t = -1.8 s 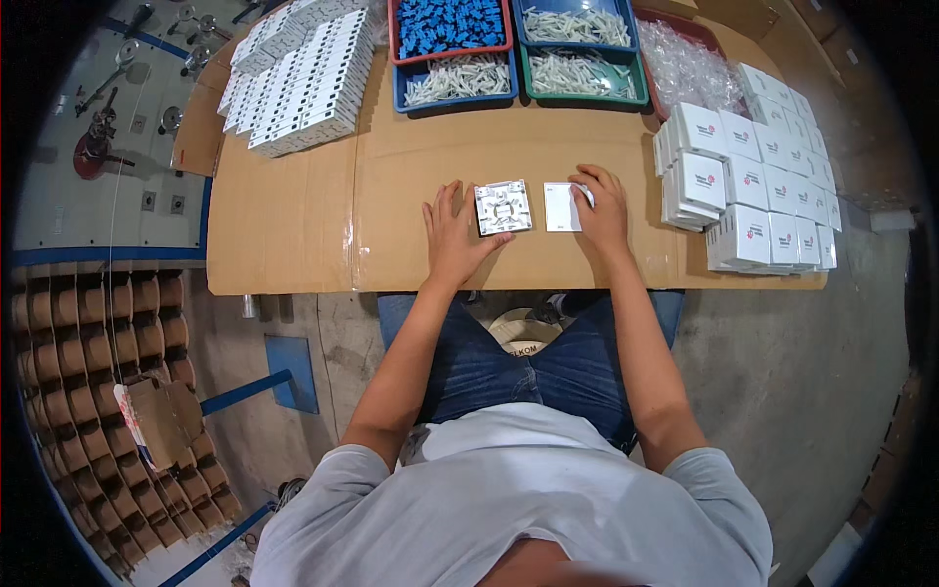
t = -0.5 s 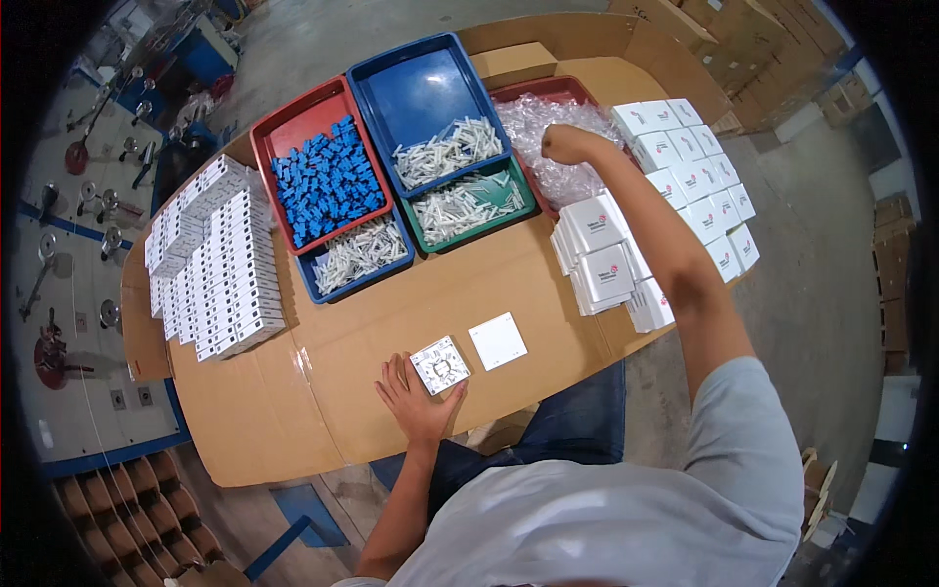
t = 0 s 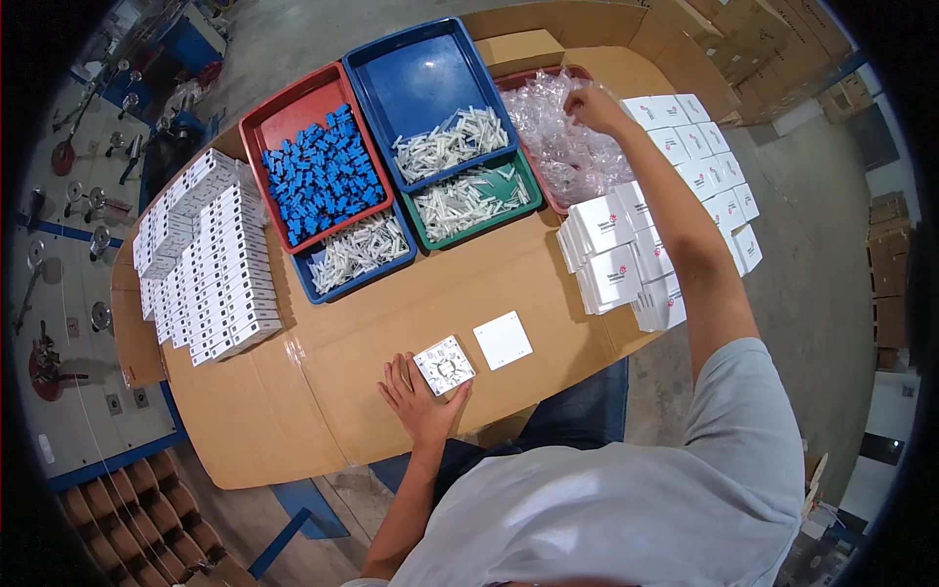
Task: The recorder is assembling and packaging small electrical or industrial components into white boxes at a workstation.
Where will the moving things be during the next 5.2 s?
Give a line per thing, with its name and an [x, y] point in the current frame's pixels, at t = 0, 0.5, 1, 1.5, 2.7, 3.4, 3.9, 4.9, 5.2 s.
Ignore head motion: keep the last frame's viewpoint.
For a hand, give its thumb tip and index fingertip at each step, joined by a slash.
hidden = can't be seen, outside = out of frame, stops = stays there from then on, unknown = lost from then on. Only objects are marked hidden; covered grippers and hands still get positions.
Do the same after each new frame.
small clear plastic bag: hidden hidden hidden [612, 178] [451, 353] [444, 364] [463, 369] [448, 364] [449, 356]
left hand: [467, 386]/[407, 356] [468, 385]/[408, 355] [468, 381]/[408, 352] [411, 375]/[386, 356] [417, 348]/[420, 334] [419, 350]/[423, 338] [460, 370]/[454, 363] [458, 377]/[451, 379] [468, 376]/[462, 373]
right hand: [572, 113]/[564, 112] [575, 136]/[573, 130] [583, 112]/[588, 112] [616, 181]/[616, 182] [480, 354]/[474, 353] [471, 368]/[462, 374] [468, 370]/[462, 358] [471, 371]/[463, 354] [476, 359]/[468, 346]

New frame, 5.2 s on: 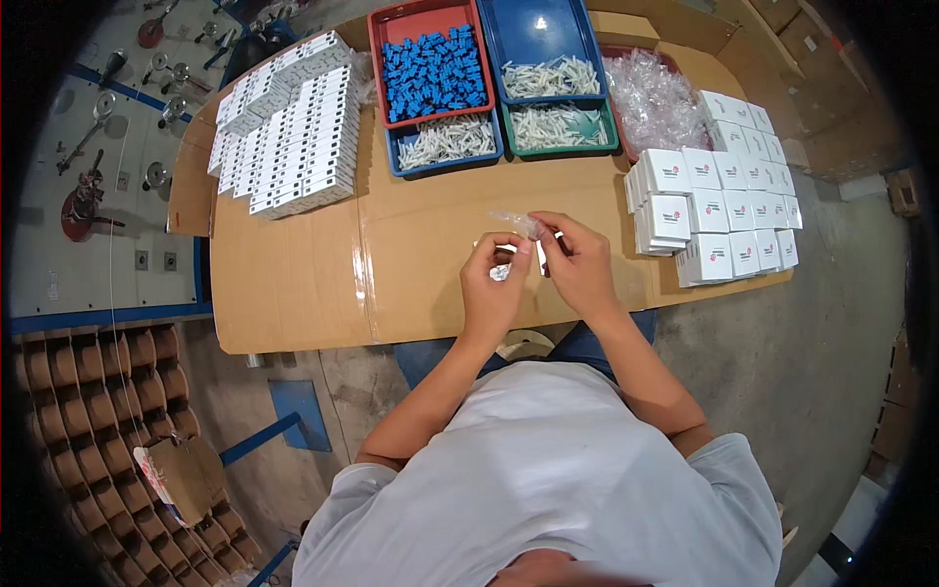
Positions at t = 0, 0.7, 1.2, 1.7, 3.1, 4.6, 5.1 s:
small clear plastic bag: [516, 225] [517, 238] [507, 235] [514, 239] [527, 247] [447, 259] [451, 266]
left hand: [529, 247]/[523, 245] [487, 227]/[513, 219] [480, 228]/[504, 218] [490, 230]/[515, 223] [522, 253]/[519, 228] [459, 258]/[447, 241] [459, 265]/[448, 245]
right hand: [541, 231]/[535, 220] [534, 235]/[535, 228] [518, 253]/[516, 240] [534, 248]/[532, 239] [543, 241]/[540, 230] [578, 116]/[577, 109] [546, 97]/[552, 101]

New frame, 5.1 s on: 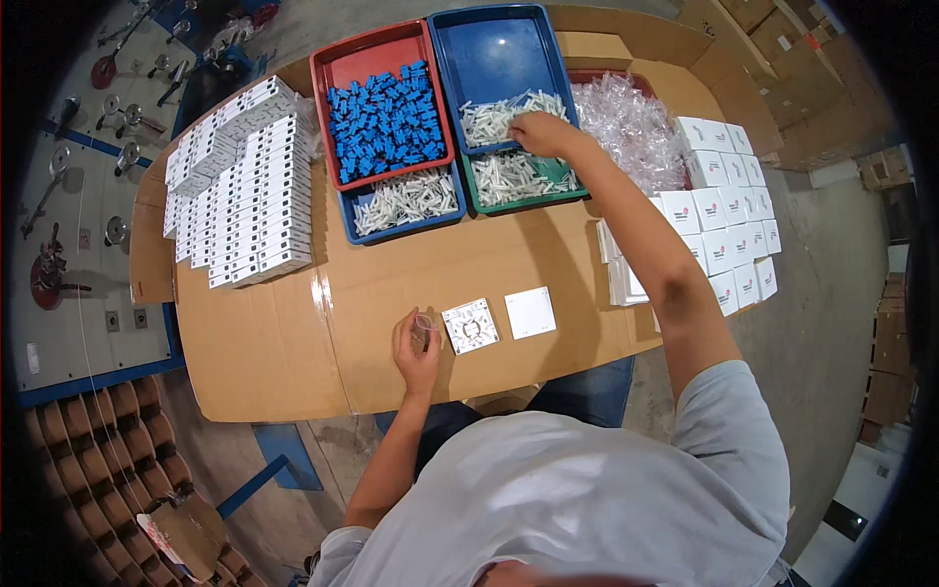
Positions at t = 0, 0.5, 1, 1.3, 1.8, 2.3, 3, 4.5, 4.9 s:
small clear plastic bag: [421, 330] [421, 333] [423, 331] [424, 332] [424, 329] [421, 323] [411, 314] [467, 325] [466, 325]
small white plastic wall plug: hidden hidden hidden hidden [522, 112] [525, 102] [517, 138] hidden hidden
left hand: [430, 327]/[416, 308] [431, 329]/[417, 310] [432, 330]/[418, 311] [433, 330]/[418, 311] [434, 328]/[418, 310] [432, 324]/[414, 304] [422, 310]/[408, 294] [477, 337]/[460, 306] [474, 339]/[458, 309]
right hand: [511, 134]/[518, 137] [532, 127]/[522, 130] [529, 131]/[521, 124] [529, 125]/[521, 120] [527, 118]/[519, 104] [527, 109]/[525, 97] [522, 133]/[516, 135] [460, 333]/[456, 325] [461, 334]/[458, 334]

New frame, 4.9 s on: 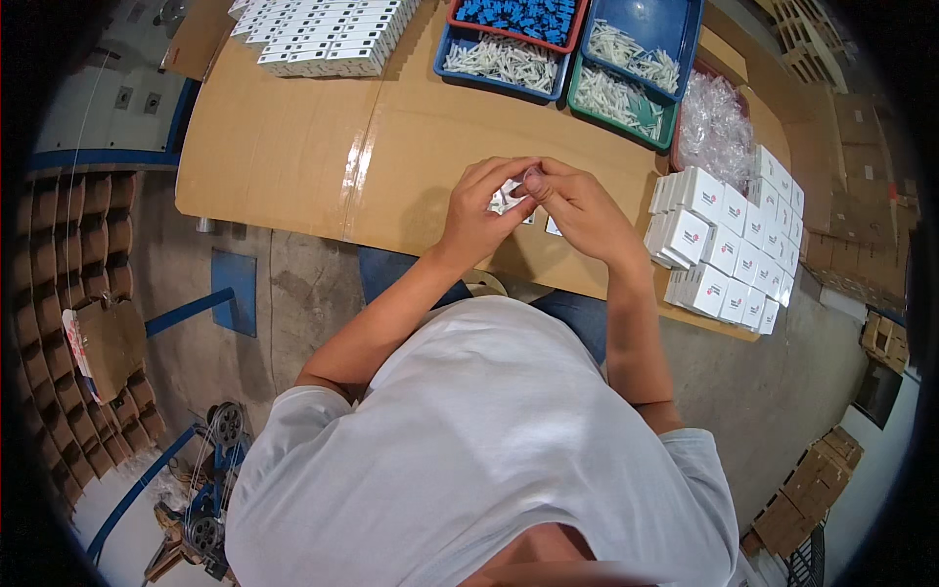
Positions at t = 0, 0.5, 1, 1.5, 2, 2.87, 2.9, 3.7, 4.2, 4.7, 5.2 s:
small clear plastic bag: [530, 182] [459, 179] [459, 184] [462, 184] [461, 185] [463, 184] [462, 184] [466, 185] [464, 182] [461, 183] [453, 174]
small white plastic wall plug: hidden hidden hidden hidden hidden hidden hidden hidden hidden [496, 56] [514, 66]
left hand: [528, 200]/[533, 161] [471, 186]/[462, 162] [472, 187]/[460, 165] [473, 190]/[464, 167] [473, 190]/[463, 168] [474, 187]/[464, 167] [474, 187]/[464, 167] [476, 188]/[466, 167] [473, 188]/[464, 168] [473, 188]/[463, 165] [466, 178]/[455, 158]
right hand: [528, 183]/[516, 188] [526, 149]/[521, 135] [490, 66]/[514, 47] [516, 63]/[540, 53] [504, 60]/[525, 48] [483, 58]/[487, 43] [487, 56]/[492, 42] [491, 63]/[493, 60] [474, 69]/[472, 60] [493, 56]/[496, 53] [511, 68]/[513, 63]

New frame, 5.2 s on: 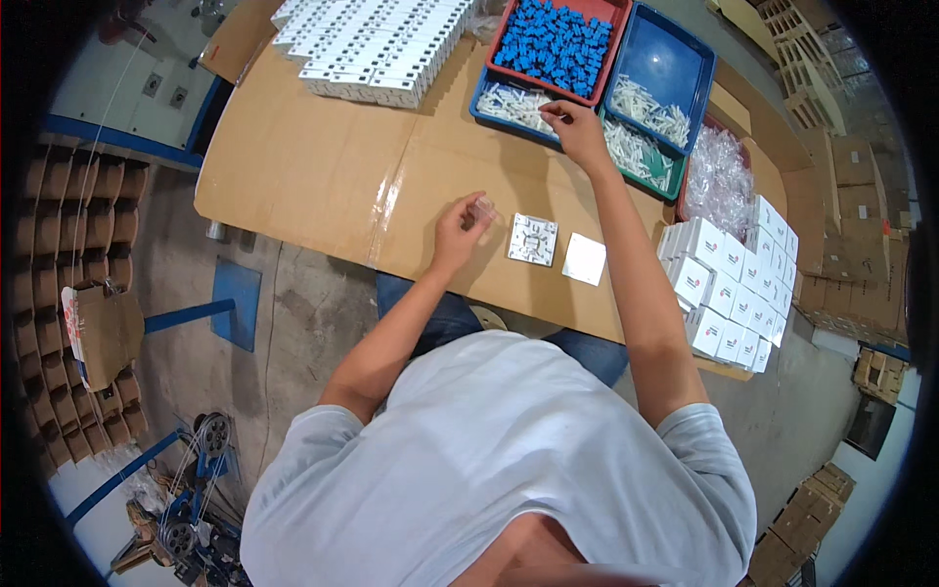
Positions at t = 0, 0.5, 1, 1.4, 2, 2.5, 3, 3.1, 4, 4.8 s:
small clear plastic bag: [478, 211] [514, 224] [524, 230] [525, 227] [528, 226] [526, 235] [477, 227] [473, 228] [481, 235] [484, 233]
small white plastic wall plug: [544, 114] [534, 177] [539, 204] hidden hidden hidden hidden hidden hidden hidden
left hand: [490, 216]/[481, 196] [492, 199]/[534, 206] [504, 202]/[549, 215] [509, 204]/[547, 211] [513, 208]/[547, 207] [513, 209]/[544, 213] [462, 209]/[490, 216] [458, 209]/[487, 217] [466, 218]/[494, 231] [470, 218]/[499, 231]
right hand: [542, 116]/[543, 111] [549, 175]/[545, 166] [548, 203]/[542, 193] [546, 207]/[538, 203] [535, 195]/[524, 218] [526, 218]/[520, 223] [617, 162]/[617, 155] [604, 158]/[602, 152] [600, 155]/[599, 152] [626, 165]/[631, 159]

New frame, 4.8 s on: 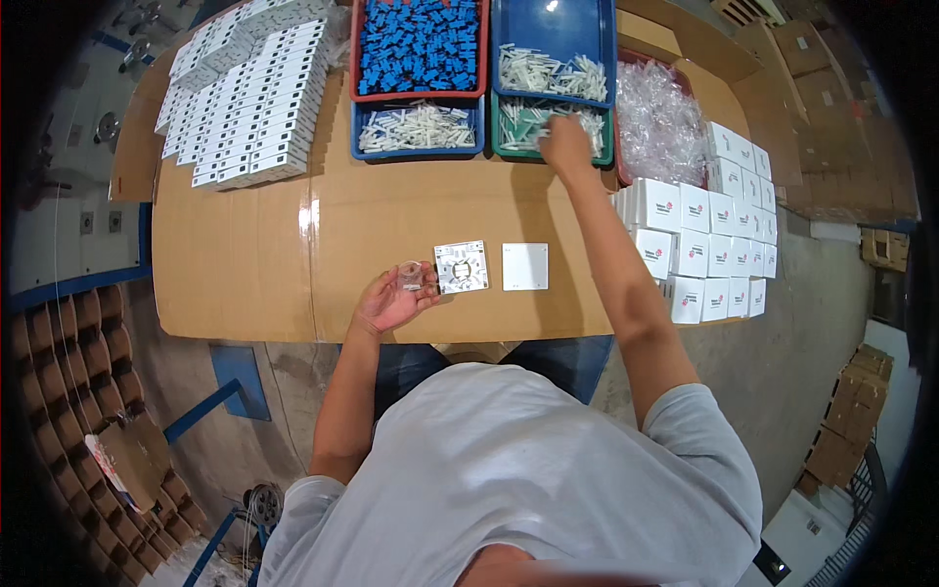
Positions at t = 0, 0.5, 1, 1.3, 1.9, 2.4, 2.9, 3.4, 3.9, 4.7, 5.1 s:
small clear plastic bag: [411, 276] [407, 278] [405, 278] [407, 278] [408, 275] [407, 274] [419, 254] [450, 273] [453, 273] [449, 279] [421, 296]
small white plastic wall plug: hidden hidden hidden hidden hidden [544, 155] [504, 205] [454, 255] hidden hidden hidden
left hand: [391, 266]/[427, 266] [389, 266]/[424, 266] [385, 267]/[421, 267] [388, 267]/[423, 268] [386, 263]/[423, 263] [384, 264]/[422, 262] [384, 238]/[432, 233] [413, 251]/[474, 242] [422, 250]/[476, 239] [422, 255]/[465, 252] [397, 278]/[433, 283]
right hand: [544, 138]/[549, 128] [571, 143]/[582, 134] [581, 133]/[577, 124] [572, 140]/[572, 136] [566, 140]/[571, 137] [557, 157]/[542, 158] [516, 215]/[506, 197] [466, 246]/[461, 237] [459, 251]/[449, 241] [446, 268]/[444, 253] [520, 125]/[520, 117]

